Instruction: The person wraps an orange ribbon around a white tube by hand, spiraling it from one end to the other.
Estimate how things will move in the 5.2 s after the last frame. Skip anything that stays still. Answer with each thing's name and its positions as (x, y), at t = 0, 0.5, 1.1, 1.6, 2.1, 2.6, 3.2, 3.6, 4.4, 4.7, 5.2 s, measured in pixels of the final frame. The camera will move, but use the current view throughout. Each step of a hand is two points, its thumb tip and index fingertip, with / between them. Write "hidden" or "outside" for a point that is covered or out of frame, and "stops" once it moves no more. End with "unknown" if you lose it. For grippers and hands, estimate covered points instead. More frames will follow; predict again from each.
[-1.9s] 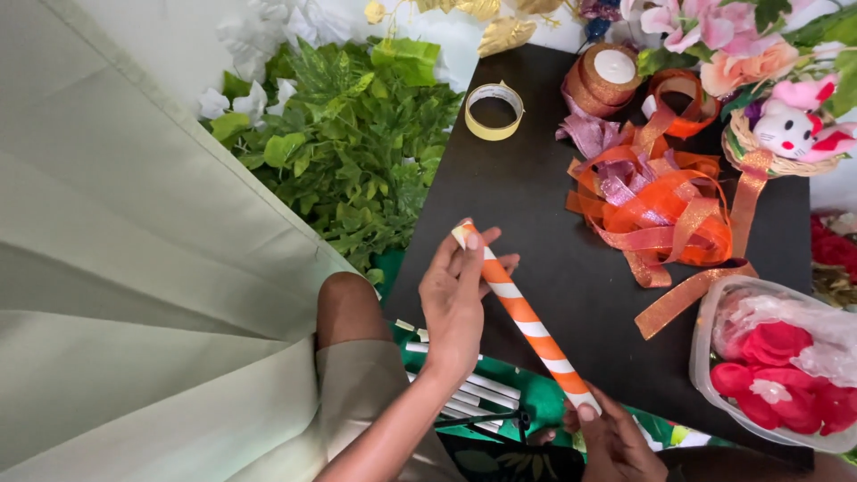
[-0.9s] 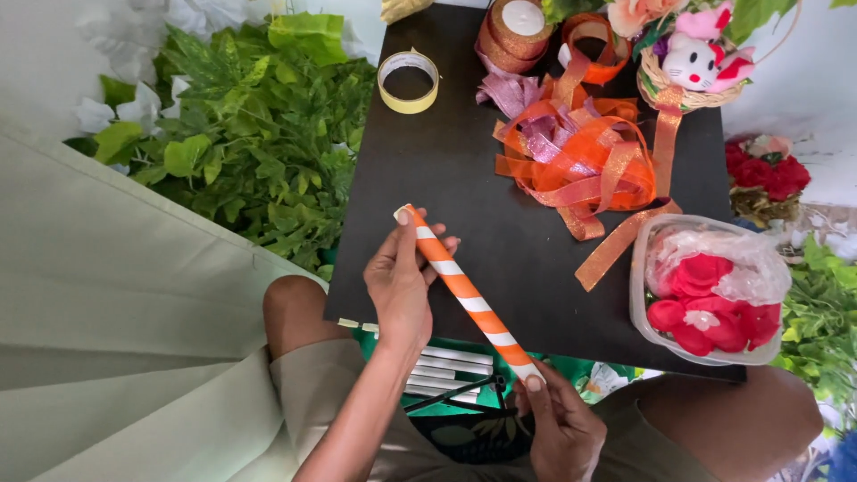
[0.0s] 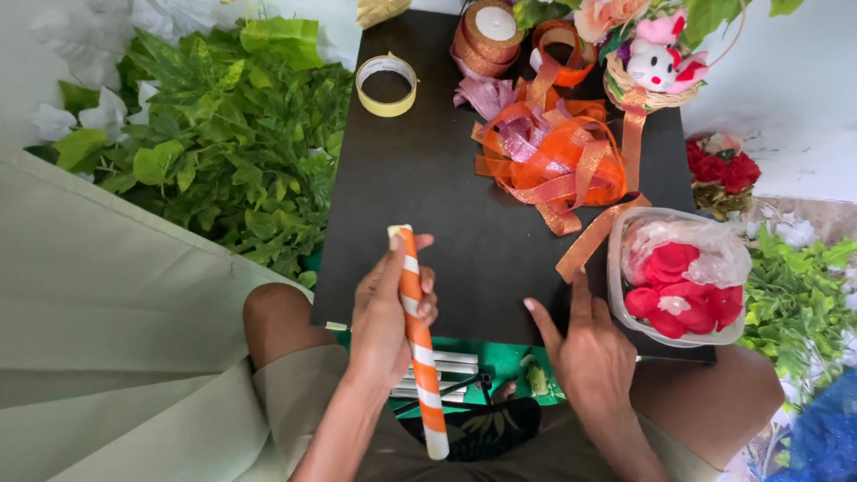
orange-and-white striped tube: (419, 341) (420, 376) (418, 380) (426, 379) (440, 356) (451, 358) (445, 360) (440, 355) (444, 373) (441, 366) (444, 375)
glittery orange ribbon strip: (609, 218) (563, 254) (571, 252) (572, 279) (549, 327) (498, 314) (479, 283) (477, 304) (485, 308) (484, 295) (486, 297)
left hand: (393, 240)/(428, 241) (419, 275)/(457, 273) (428, 285)/(464, 285) (443, 283)/(474, 294) (468, 278)/(491, 290) (474, 277)/(496, 300) (442, 267)/(481, 331) (457, 270)/(497, 277) (471, 288)/(498, 348) (471, 284)/(478, 349) (471, 276)/(477, 347)
right hand: (531, 310)/(578, 273) (516, 342)/(514, 314) (508, 346)/(505, 336) (575, 320)/(596, 267) (537, 290)/(534, 278) (487, 284)/(494, 274) (487, 277)/(497, 250) (484, 282)/(476, 246) (494, 299)/(487, 263) (489, 296)/(477, 257) (504, 293)/(489, 259)

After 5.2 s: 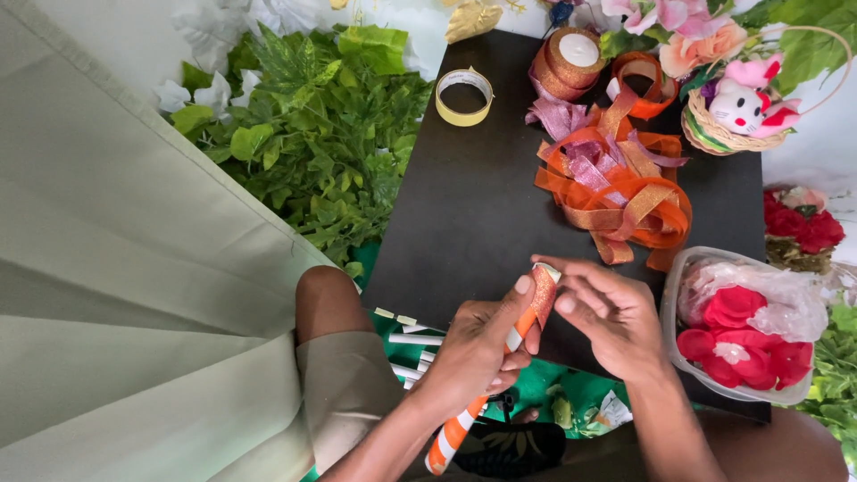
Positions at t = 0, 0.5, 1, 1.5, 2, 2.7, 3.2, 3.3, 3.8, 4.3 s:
orange-and-white striped tube: (493, 371) (501, 369) (502, 359) (497, 385) (489, 381) (457, 383) (342, 461) (347, 452) (349, 437) (367, 409)
glittery orange ribbon strip: (542, 305) (554, 315) (555, 310) (555, 322) (541, 313) (505, 326) (379, 421) (377, 416) (377, 412) (393, 387)
small piece of pale yellow tape: (406, 320) (406, 320) (406, 320) (406, 320) (406, 320) (406, 320) (406, 320) (406, 320) (406, 323) (435, 328)
left hand: (534, 281)/(527, 351) (544, 300)/(537, 362) (553, 324)/(544, 368) (541, 310)/(545, 373) (528, 300)/(523, 364) (487, 305)/(482, 363) (362, 405)/(355, 468) (363, 404)/(349, 464) (363, 406)/(346, 461) (380, 383)/(380, 424)
right hand: (559, 305)/(547, 271) (550, 318)/(543, 282) (560, 330)/(550, 294) (554, 333)/(548, 294) (540, 325)/(531, 289) (532, 308)/(524, 284) (428, 351)/(424, 353) (421, 341)/(417, 348) (411, 327)/(415, 342) (444, 335)/(450, 338)

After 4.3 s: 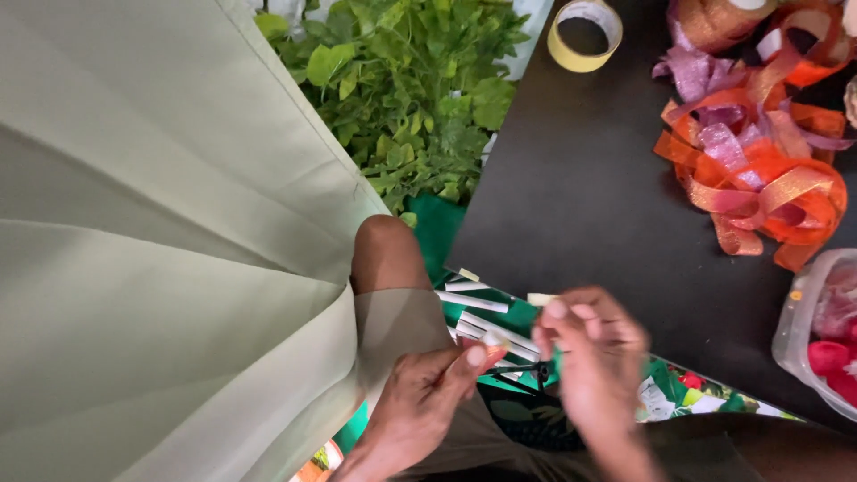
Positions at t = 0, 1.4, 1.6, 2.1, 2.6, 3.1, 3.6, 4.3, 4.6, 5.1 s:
orange-and-white striped tube: (462, 375) (596, 342) (597, 343) (596, 342) (595, 339) (592, 338) (596, 336) (647, 339) (650, 336) (640, 341)
glittery orange ribbon strip: (493, 356) (689, 317) (685, 322) (675, 326) (672, 324) (671, 323) (680, 323) (686, 327) (682, 335) (680, 331)
small piece of pale yellow tape: (541, 300) (721, 313) (709, 304) (701, 293) (707, 282) (699, 288) (691, 291) (698, 285) (702, 285) (698, 277)
left hand: (482, 351)/(472, 391) (681, 309)/(601, 343) (685, 312)/(603, 345) (677, 307)/(600, 342) (675, 302)/(600, 338) (675, 301)/(601, 339) (682, 302)/(603, 332) (684, 289)/(652, 351) (685, 292)/(632, 339) (680, 289)/(629, 335)
right hand: (551, 309)/(558, 313) (724, 320)/(734, 312) (713, 317)/(718, 310) (690, 317)/(711, 304) (703, 305)/(710, 295) (705, 302)/(703, 293) (700, 303)/(688, 301) (696, 293)/(697, 307) (696, 304)/(697, 300) (699, 288)/(696, 297)

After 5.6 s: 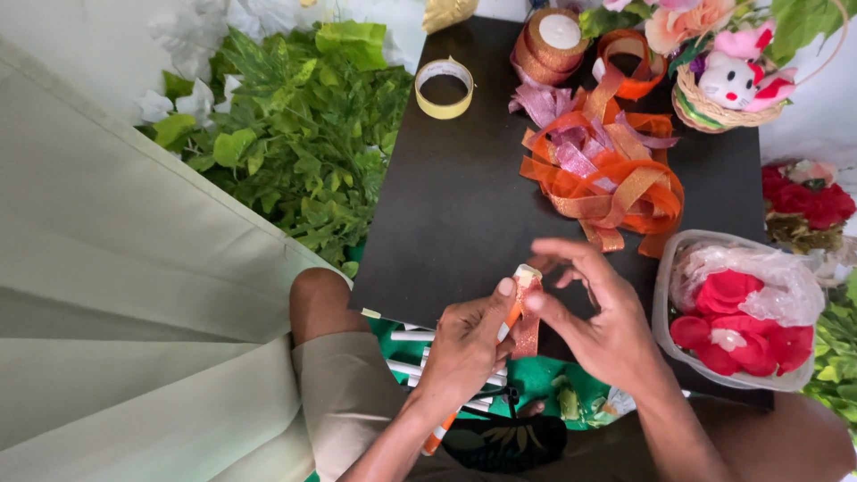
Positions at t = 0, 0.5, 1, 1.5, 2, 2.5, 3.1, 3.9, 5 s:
orange-and-white striped tube: (482, 360) (489, 359) (493, 368) (497, 370) (497, 363) (498, 360) (503, 368) (504, 355) (501, 366)
glittery orange ribbon strip: (526, 332) (542, 327) (549, 332) (548, 329) (550, 327) (543, 323) (542, 312) (554, 321) (559, 330)
small piece of pale yellow tape: (528, 274) (527, 263) (529, 266) (527, 263) (525, 259) (530, 256) (546, 266) (532, 256) (534, 259)
left hand: (514, 285)/(500, 340) (507, 267)/(520, 334) (519, 266)/(515, 344) (511, 260)/(508, 337) (510, 260)/(511, 334) (515, 257)/(511, 332) (524, 261)/(517, 337) (515, 255)/(514, 328) (509, 252)/(511, 331)
right hand: (532, 296)/(534, 264) (531, 295)/(541, 315) (527, 297)/(542, 319) (527, 299)/(537, 311) (537, 306)/(553, 307) (536, 296)/(552, 274) (540, 302)/(531, 263) (540, 290)/(534, 288) (531, 285)/(526, 287)

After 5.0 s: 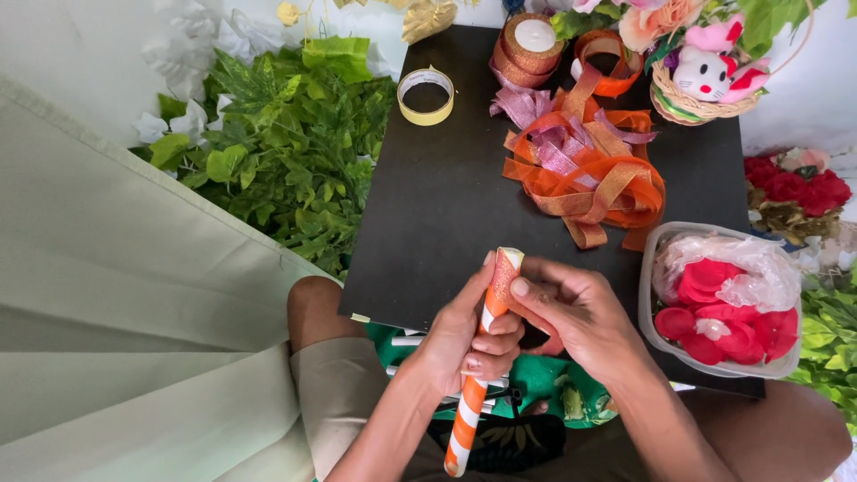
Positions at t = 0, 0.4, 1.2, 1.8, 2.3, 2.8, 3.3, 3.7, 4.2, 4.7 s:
orange-and-white striped tube: (482, 361) (482, 353) (480, 354) (478, 348) (481, 356) (476, 351) (479, 354) (476, 362) (482, 344) (472, 342)
glittery orange ribbon strip: (538, 324) (533, 328) (521, 321) (524, 315) (527, 319) (506, 308) (522, 320) (519, 328) (525, 322) (501, 297)
small piece of pale yellow tape: (510, 256) (510, 258) (495, 244) (494, 241) (498, 245) (492, 247) (489, 244) (495, 254) hidden hidden
left hand: (485, 250)/(491, 327) (476, 263)/(510, 331) (480, 257)/(486, 323) (478, 255)/(487, 320) (479, 255)/(487, 324) (477, 257)/(484, 327) (474, 255)/(482, 324) (476, 265)/(476, 334) (479, 270)/(503, 330) (469, 262)/(481, 320)
right hand: (509, 281)/(505, 283) (508, 289)/(494, 287) (504, 297)/(512, 300) (513, 286)/(526, 302) (507, 286)/(517, 298) (503, 295)/(498, 288) (506, 289)/(518, 308) (502, 297)/(492, 300) (507, 288)/(501, 302) (497, 297)/(508, 310)

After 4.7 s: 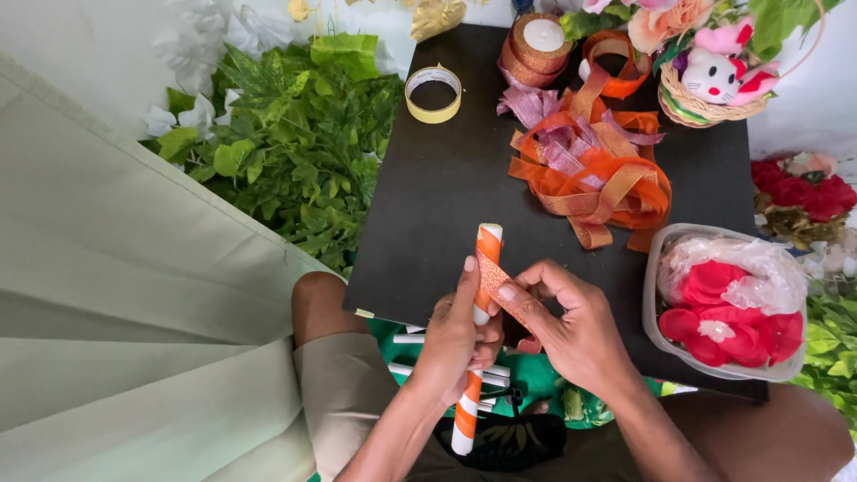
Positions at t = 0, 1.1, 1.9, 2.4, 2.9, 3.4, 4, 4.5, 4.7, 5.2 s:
orange-and-white striped tube: (477, 339) (480, 344) (473, 333) (474, 339) (479, 342) (477, 328) (474, 327) (478, 335) (488, 325) (479, 315)
glittery orange ribbon strip: (506, 295) (502, 301) (501, 296) (494, 297) (493, 301) (493, 289) (487, 289) (490, 285) (501, 285) (493, 284)
small piece of pale yellow tape: hidden hidden hidden (499, 232) (504, 235) (489, 224) (488, 218) (499, 223) (509, 220) (494, 210)
left hand: (474, 259)/(485, 317) (484, 258)/(494, 328) (472, 267)/(480, 322) (475, 263)/(480, 320) (478, 268)/(491, 329) (476, 269)/(483, 321) (466, 257)/(486, 318) (477, 263)/(480, 330) (478, 264)/(506, 339) (473, 274)/(481, 328)
right hand: (502, 294)/(513, 307) (502, 294)/(488, 302) (502, 293)/(512, 315) (499, 288)/(506, 309) (498, 294)/(482, 298) (497, 288)/(502, 305) (493, 291)/(500, 308) (494, 300)/(484, 312) (498, 295)/(488, 304) (497, 296)/(515, 322)

